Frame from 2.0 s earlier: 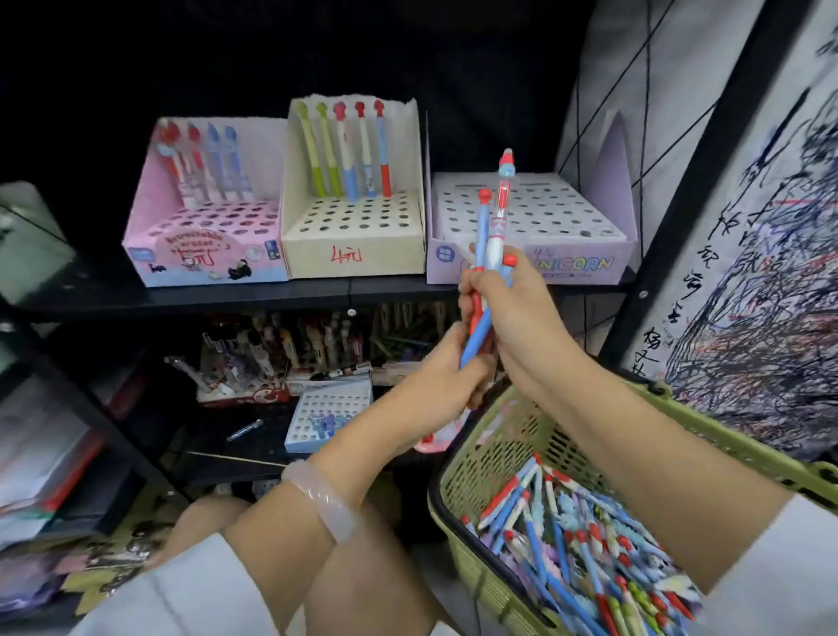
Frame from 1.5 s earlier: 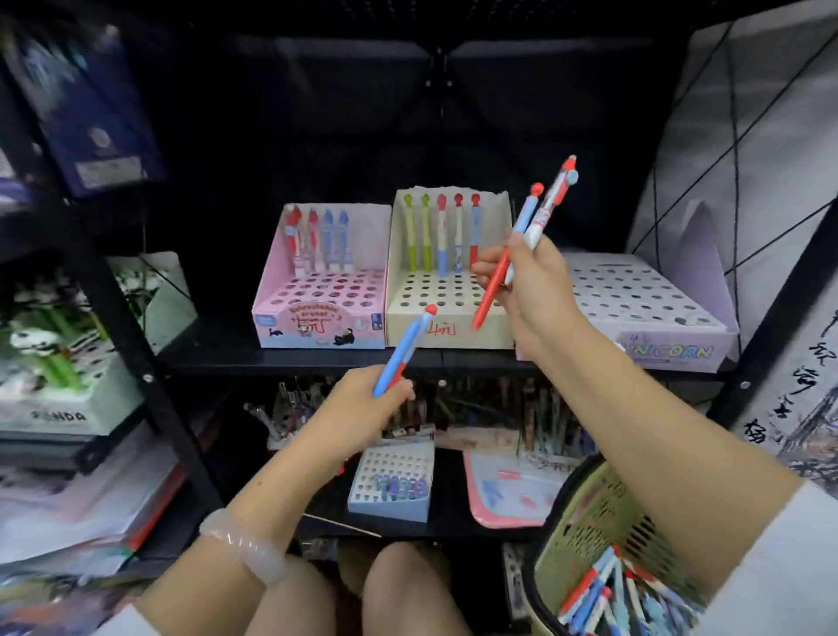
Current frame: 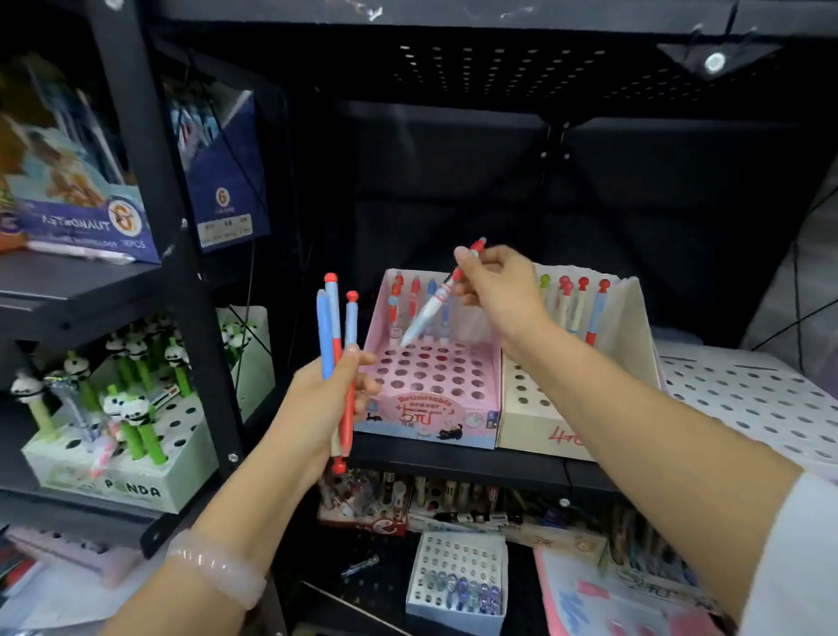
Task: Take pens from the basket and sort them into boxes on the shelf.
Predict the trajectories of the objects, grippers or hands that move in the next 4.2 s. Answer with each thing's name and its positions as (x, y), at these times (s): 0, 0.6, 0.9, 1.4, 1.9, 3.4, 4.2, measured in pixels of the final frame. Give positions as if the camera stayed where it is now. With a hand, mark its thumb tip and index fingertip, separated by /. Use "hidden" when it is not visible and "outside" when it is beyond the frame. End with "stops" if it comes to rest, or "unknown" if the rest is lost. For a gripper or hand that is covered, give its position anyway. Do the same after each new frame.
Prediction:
white pen with red top and blue badge: (440, 296) (411, 319) stops
red and light blue pen: (350, 374) (342, 380) (344, 376) (407, 340) (623, 296) (610, 310) (610, 310)
red and light blue pen: (335, 334) (338, 343) (340, 341) (372, 322) (493, 317) (598, 328) hidden
blue and cream pen with red top: (330, 374) (326, 385) (327, 385) (364, 368) (471, 361) (487, 370) (545, 308)
left hand: (354, 342)/(377, 357) (342, 353)/(361, 372) (343, 353)/(362, 368) (388, 334)/(406, 357) (490, 337)/(500, 338) (483, 348)/(498, 353) (517, 311)/(549, 329)
right hand: (458, 248)/(462, 262) (397, 293)/(414, 292) (406, 321)/(425, 328) (417, 292)/(406, 311) (631, 261)/(638, 265) (603, 308)/(605, 318) (550, 303)/(535, 300)

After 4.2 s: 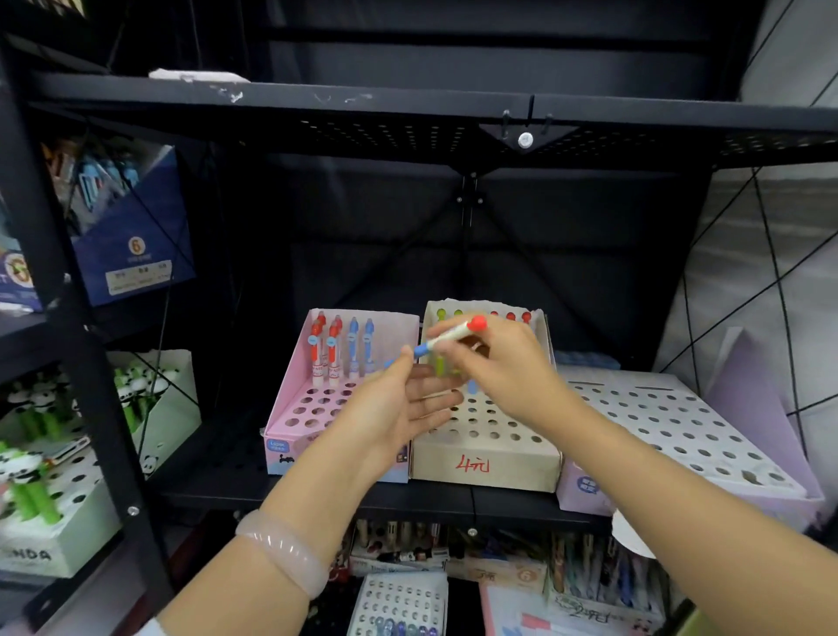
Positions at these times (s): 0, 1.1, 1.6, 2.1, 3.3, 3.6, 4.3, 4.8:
blue and cream pen with red top: (432, 344) (492, 350) stops
left hand: (414, 347)/(445, 363) (408, 385)/(417, 370) (452, 388)/(465, 374) outside outside outside outside (608, 618)/outside
right hand: (434, 339)/(421, 336) (494, 340)/(498, 346) (509, 337)/(521, 363) outside outside outside outside outside

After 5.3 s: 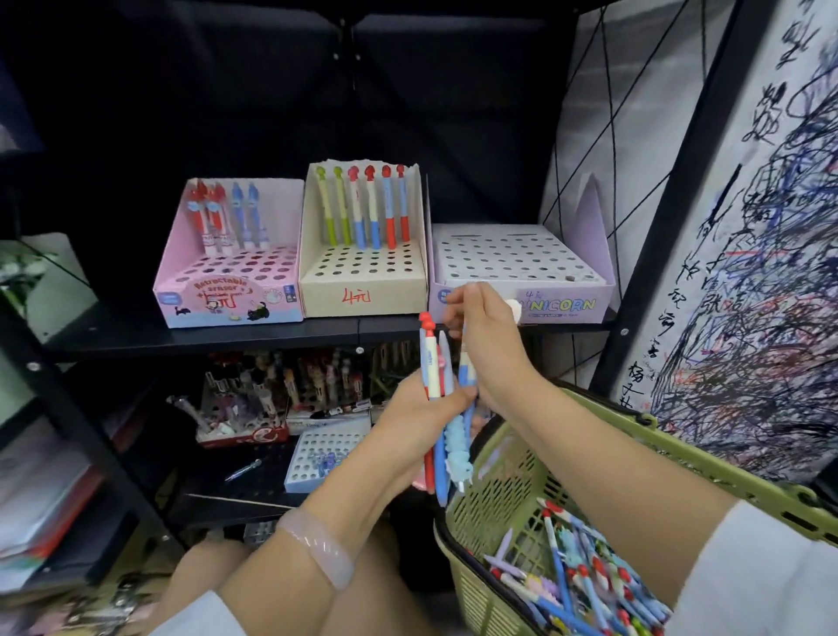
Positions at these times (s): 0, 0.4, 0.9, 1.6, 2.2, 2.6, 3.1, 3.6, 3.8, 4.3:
blue and pale pink pen with pink top: (467, 374) (364, 294) (377, 165) (359, 192) (350, 200) stops
blue and cream pen with red top: (463, 361) (357, 276) (292, 213) (286, 214) (314, 209) (384, 197) (371, 208) stops
light blue unicorn pen: (454, 426) (352, 354) (292, 273) (289, 275) (309, 273) (301, 259) (305, 244) (437, 158) (476, 164) (452, 196)
white pen with pink top: hidden hidden hidden hidden hidden (280, 213) (262, 213) (340, 211) (369, 197) (371, 211)
red and light blue pen: (427, 400) (321, 329) (261, 256) (257, 258) (277, 254) (271, 251) (262, 259) (329, 245) (354, 225) (358, 219)
blue and cream pen with red top: (436, 407) (332, 335) (272, 261) (267, 262) (288, 260) (281, 253) (267, 250) (336, 245) (361, 228) (359, 224)
left hand: (472, 387)/(472, 384) (363, 304)/(367, 297) (293, 233)/(293, 227) (290, 234)/(299, 236) (312, 228)/(313, 227) (303, 217)/(306, 238) (284, 207)/(295, 226) (354, 196)/(356, 217) (382, 185)/(386, 197) (378, 181)/(388, 207)
right hand: (470, 285)/(446, 297) (363, 292)/(362, 306) (376, 157)/(379, 163) (359, 184)/(364, 191) (313, 205)/(306, 226) (379, 194)/(384, 208) (335, 233)/(303, 191) (439, 129)/(435, 141) (478, 138)/(476, 153) (443, 178)/(450, 193)

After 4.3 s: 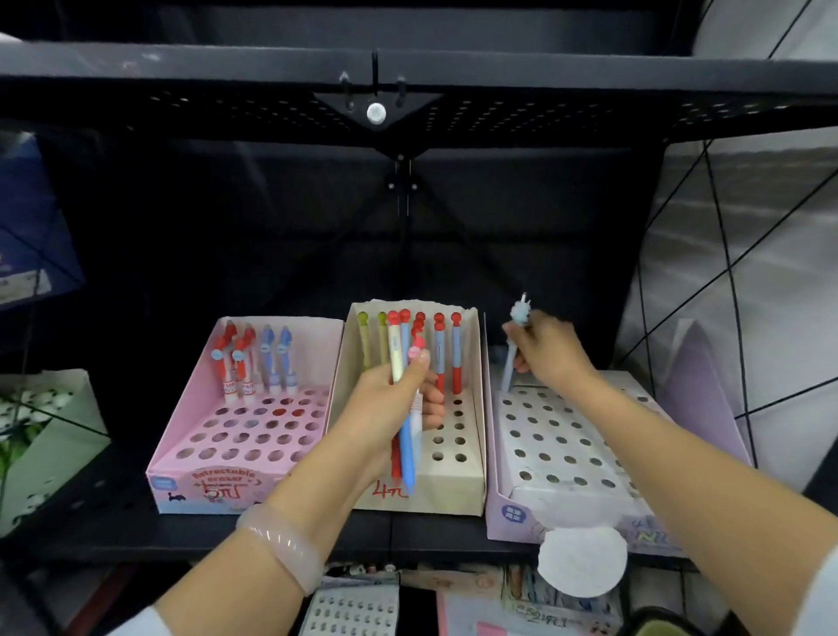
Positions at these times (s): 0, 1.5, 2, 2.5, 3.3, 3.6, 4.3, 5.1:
light blue unicorn pen: (515, 341) (508, 358) stops
white pen with pink top: (416, 387) (262, 329) (220, 374) stops
red and light blue pen: (399, 393) (129, 409) (149, 406) (172, 370) (466, 345) (466, 343) (458, 363) hidden
blue and cream pen with red top: (401, 400) (120, 417) (132, 450) (147, 436) (331, 414) (354, 415) (347, 405) (405, 359)
left hand: (428, 348)/(438, 378) (132, 360)/(146, 371) (150, 394)/(165, 416) (171, 378)/(183, 403) (342, 381)/(351, 385) (371, 374)/(386, 382) (348, 393)/(360, 387) (304, 395)/(310, 358)
right hand: (505, 321)/(512, 337) (259, 287)/(268, 293) (203, 353)/(219, 348) (198, 338)/(188, 357) (475, 292)/(483, 304) (467, 296)/(478, 296) (453, 338)/(468, 344) (402, 325)/(412, 337)

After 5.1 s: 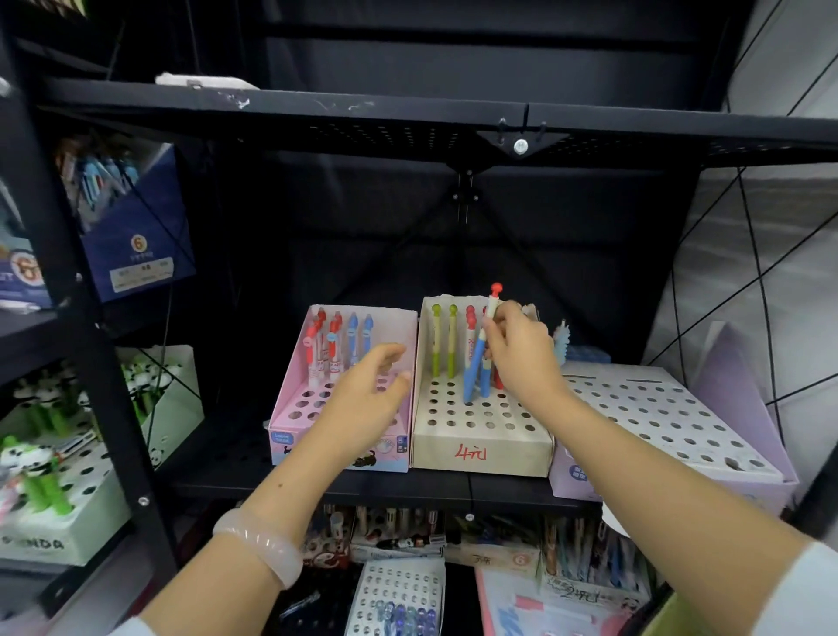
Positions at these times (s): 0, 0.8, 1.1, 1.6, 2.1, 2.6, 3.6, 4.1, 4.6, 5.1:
blue and cream pen with red top: (482, 344) (476, 357) (470, 361) stops
blue and cream pen with red top: hidden hidden hidden hidden hidden hidden outside outside (680, 517) (522, 336)
red and light blue pen: hidden hidden hidden hidden hidden hidden outside outside outside (425, 478)
pink unicorn pen: hidden hidden hidden hidden hidden hidden outside outside (564, 505) (424, 387)
bunch of blue and white pens: hidden hidden hidden hidden hidden hidden outside outside (634, 534) (407, 386)
left hand: (407, 367)/(407, 338) (410, 389)/(415, 363) (439, 397)/(446, 372) outside/(692, 626) outside outside outside outside (672, 552)/(681, 557) (430, 406)/(433, 420)
right hand: (483, 314)/(488, 325) (475, 333)/(481, 342) (482, 366)/(484, 371) outside outside outside outside outside/(757, 633) (689, 471)/(684, 487) (540, 306)/(534, 317)

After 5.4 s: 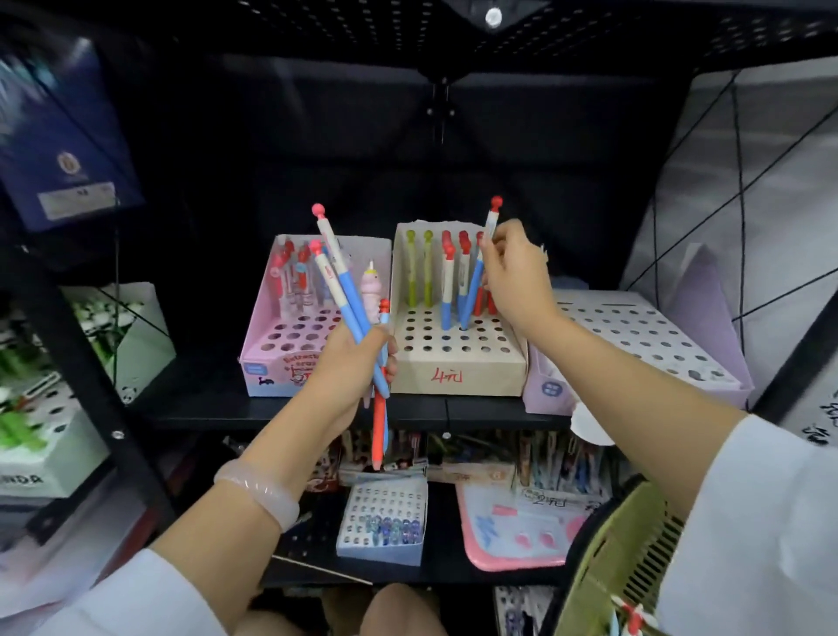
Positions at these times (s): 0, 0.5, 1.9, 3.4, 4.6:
blue and cream pen with red top: (479, 262) (465, 288) stops
red and light blue pen: (381, 387) (391, 389) (494, 265) (511, 254) hidden
pink unicorn pen: (371, 302) (383, 308) (406, 311) (594, 258) (597, 270)
bunch of blue and white pens: (351, 302) (364, 308) (385, 314) (478, 294) (499, 304)
left hand: (385, 322)/(387, 341) (396, 328)/(402, 335) (415, 329)/(422, 323) (505, 299)/(512, 306) (521, 312)/(535, 316)
right hand: (482, 234)/(485, 243) (454, 261)/(465, 260) (503, 212)/(508, 208) (598, 236)/(601, 235) (599, 251)/(602, 251)

